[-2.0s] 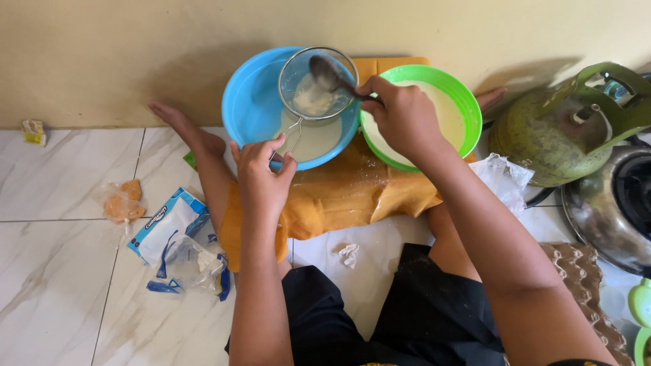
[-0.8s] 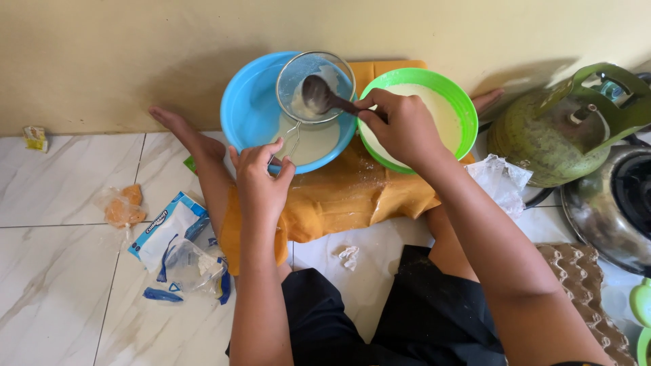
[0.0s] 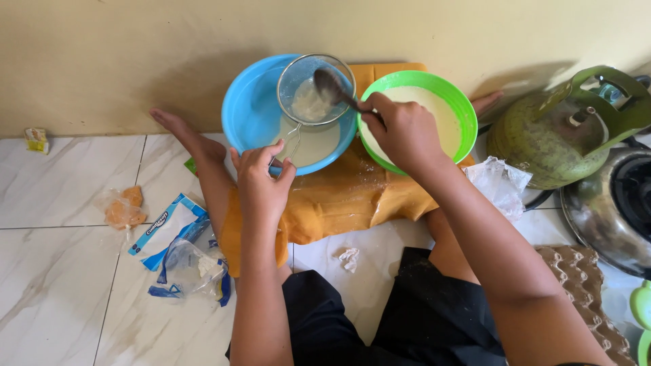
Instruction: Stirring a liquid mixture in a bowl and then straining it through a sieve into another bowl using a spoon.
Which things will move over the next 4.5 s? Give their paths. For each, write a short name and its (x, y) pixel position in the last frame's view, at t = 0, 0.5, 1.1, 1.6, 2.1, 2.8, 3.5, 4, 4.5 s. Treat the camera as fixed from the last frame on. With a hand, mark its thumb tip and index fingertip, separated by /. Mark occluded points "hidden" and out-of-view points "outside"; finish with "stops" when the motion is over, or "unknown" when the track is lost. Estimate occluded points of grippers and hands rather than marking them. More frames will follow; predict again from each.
dark brown ladle: (341, 93) (342, 88) (343, 92) (329, 106) (336, 84) (328, 90) (336, 111) (329, 98) (336, 89)
right hand: (368, 118)/(370, 113) (369, 114)/(370, 106) (370, 115)/(372, 111) (358, 126)/(359, 121) (360, 113)/(363, 105) (369, 110)/(360, 105) (380, 120)/(372, 120) (367, 119)/(363, 112) (369, 110)/(365, 102)

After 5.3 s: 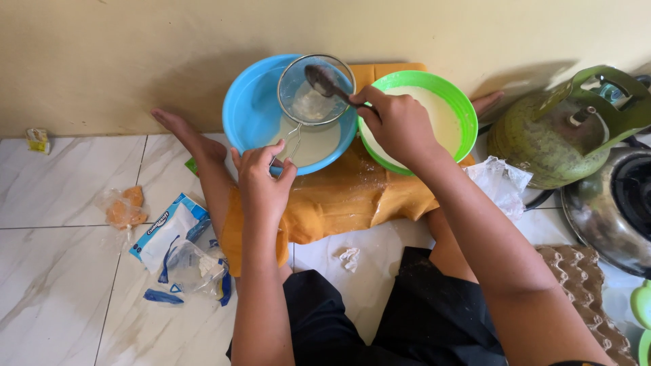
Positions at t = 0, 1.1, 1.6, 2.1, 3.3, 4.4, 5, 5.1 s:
dark brown ladle: (334, 88) (425, 107) (423, 145) (426, 139) (434, 149) (423, 106) (401, 86) (393, 86)
right hand: (363, 114)/(360, 106) (459, 129)/(460, 119) (435, 149)/(440, 151) (440, 145)/(444, 144) (455, 152)/(456, 146) (481, 119)/(480, 122) (456, 98)/(459, 99) (448, 96)/(449, 99)

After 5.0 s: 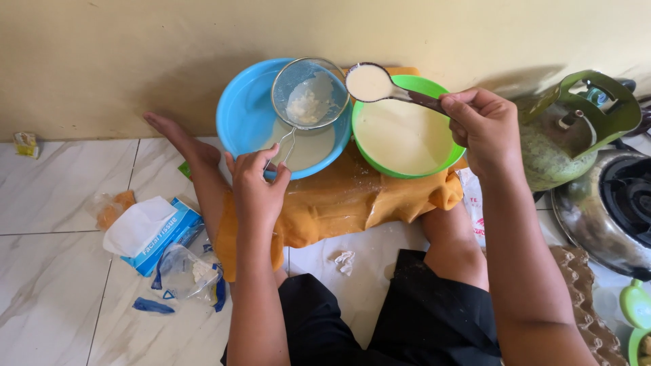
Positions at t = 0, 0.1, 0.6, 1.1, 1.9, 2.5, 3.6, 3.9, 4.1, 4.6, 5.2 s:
dark brown ladle: (393, 91) (384, 91) (339, 86) (323, 103) (331, 93) (336, 88) (325, 96) (337, 98) (326, 92) (332, 88) (319, 105)
right hand: (446, 102)/(448, 103) (438, 101)/(439, 103) (366, 116)/(366, 106) (351, 128)/(353, 119) (357, 118)/(359, 113) (362, 112)/(363, 104) (354, 109)/(352, 105) (367, 116)/(367, 109) (357, 112)/(356, 103) (359, 106)/(359, 97) (352, 124)/(356, 117)

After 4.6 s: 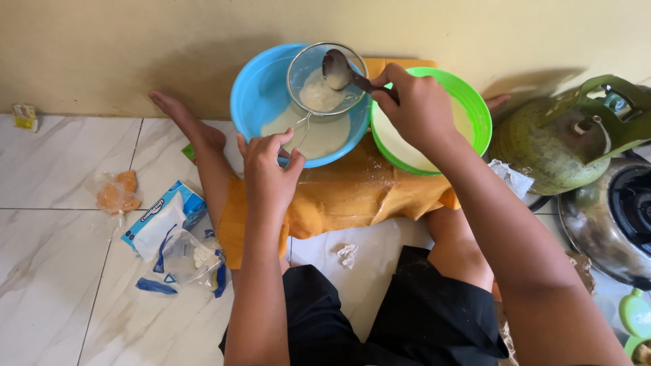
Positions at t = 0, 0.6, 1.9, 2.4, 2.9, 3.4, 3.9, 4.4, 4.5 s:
dark brown ladle: (353, 77) (338, 94) (343, 92) (338, 95) (346, 79) (328, 96) (328, 99) (347, 79) (349, 72)
right hand: (379, 97)/(380, 88) (371, 116)/(376, 108) (374, 116)/(376, 111) (364, 118)/(369, 114) (369, 105)/(374, 102) (356, 119)/(363, 117) (359, 120)/(366, 115) (371, 107)/(376, 107) (373, 100)/(378, 97)

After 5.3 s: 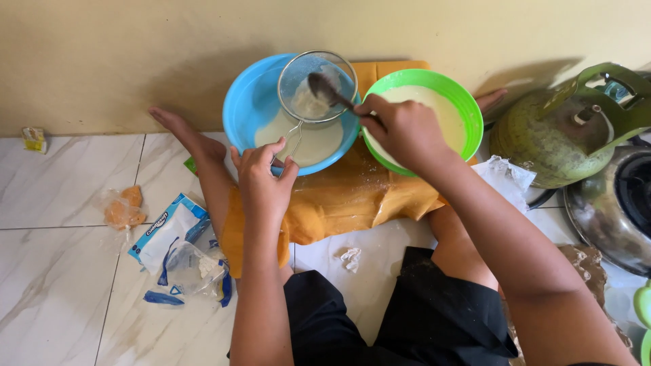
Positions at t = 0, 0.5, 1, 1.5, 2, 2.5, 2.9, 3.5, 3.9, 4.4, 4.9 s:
dark brown ladle: (335, 96) (338, 83) (331, 91) (320, 103) (323, 106) (318, 102) (322, 102) (329, 105) (328, 105) (327, 104) (334, 97)
right hand: (364, 122)/(369, 114) (363, 109)/(367, 103) (359, 114)/(363, 104) (348, 123)/(353, 119) (356, 125)/(359, 120) (347, 120)/(352, 117) (352, 122)/(356, 117) (363, 126)/(366, 121) (357, 128)/(361, 121) (356, 129)/(357, 123) (364, 129)/(365, 124)

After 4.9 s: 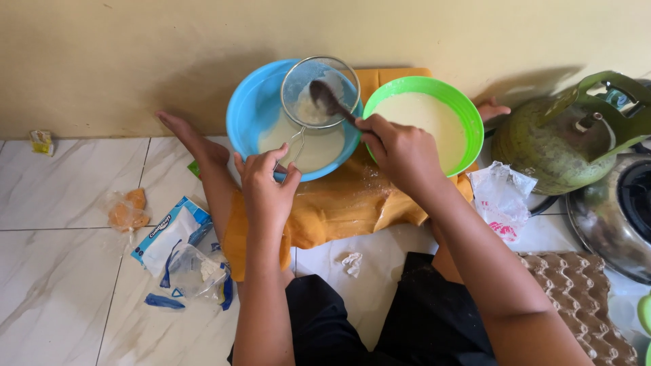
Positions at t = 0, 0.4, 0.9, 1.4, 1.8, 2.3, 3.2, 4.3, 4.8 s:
dark brown ladle: (336, 106) (345, 102) (346, 99) (441, 132) (420, 126) (415, 170) (447, 138) (445, 130) (424, 147)
right hand: (366, 137)/(366, 131) (373, 124)/(374, 117) (378, 123)/(376, 112) (471, 155)/(476, 147) (438, 150)/(445, 145) (457, 198)/(460, 190) (468, 144)/(477, 144) (492, 142)/(495, 143) (445, 146)/(451, 148)

